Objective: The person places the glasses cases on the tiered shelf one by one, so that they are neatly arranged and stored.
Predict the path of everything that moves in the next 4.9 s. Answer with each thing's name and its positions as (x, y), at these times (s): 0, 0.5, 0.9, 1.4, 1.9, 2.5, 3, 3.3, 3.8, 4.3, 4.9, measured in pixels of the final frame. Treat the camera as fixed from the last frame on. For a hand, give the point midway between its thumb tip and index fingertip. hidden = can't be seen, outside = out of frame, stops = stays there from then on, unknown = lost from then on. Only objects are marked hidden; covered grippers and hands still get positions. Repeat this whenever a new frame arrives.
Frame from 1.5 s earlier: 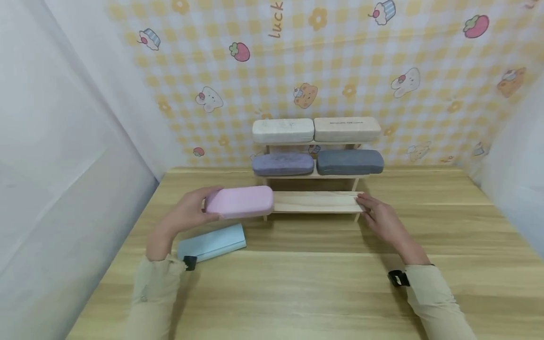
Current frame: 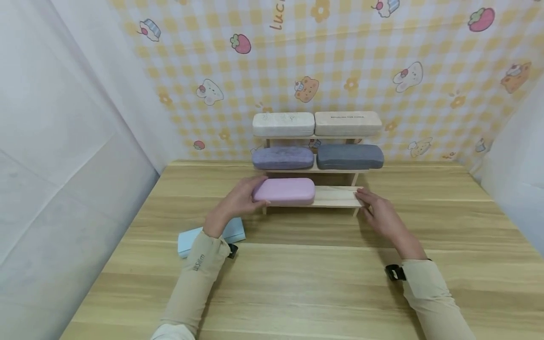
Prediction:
light blue glasses case: (212, 237) (212, 237) (212, 237) (212, 237) (212, 237) (213, 235) (214, 235) (224, 230) (272, 210) (312, 197) (354, 194)
left hand: (265, 190) (265, 188) (264, 188) (264, 187) (247, 190) (194, 243) (194, 242) (202, 236) (246, 214) (286, 198) (330, 194)
right hand: (358, 200) (359, 200) (359, 201) (359, 201) (360, 200) (360, 202) (363, 201) (362, 203) (361, 204) (365, 209) (394, 206)

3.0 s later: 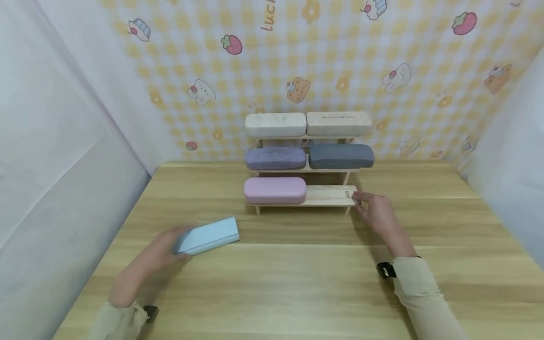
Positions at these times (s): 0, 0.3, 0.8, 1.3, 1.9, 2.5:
light blue glasses case: (207, 236) (217, 231) (264, 210) (303, 196) (345, 193) (355, 192)
left hand: (187, 243) (195, 237) (239, 214) (279, 198) (322, 193) (336, 191)
right hand: (354, 200) (354, 202) (352, 203) (356, 207) (384, 204) (388, 205)

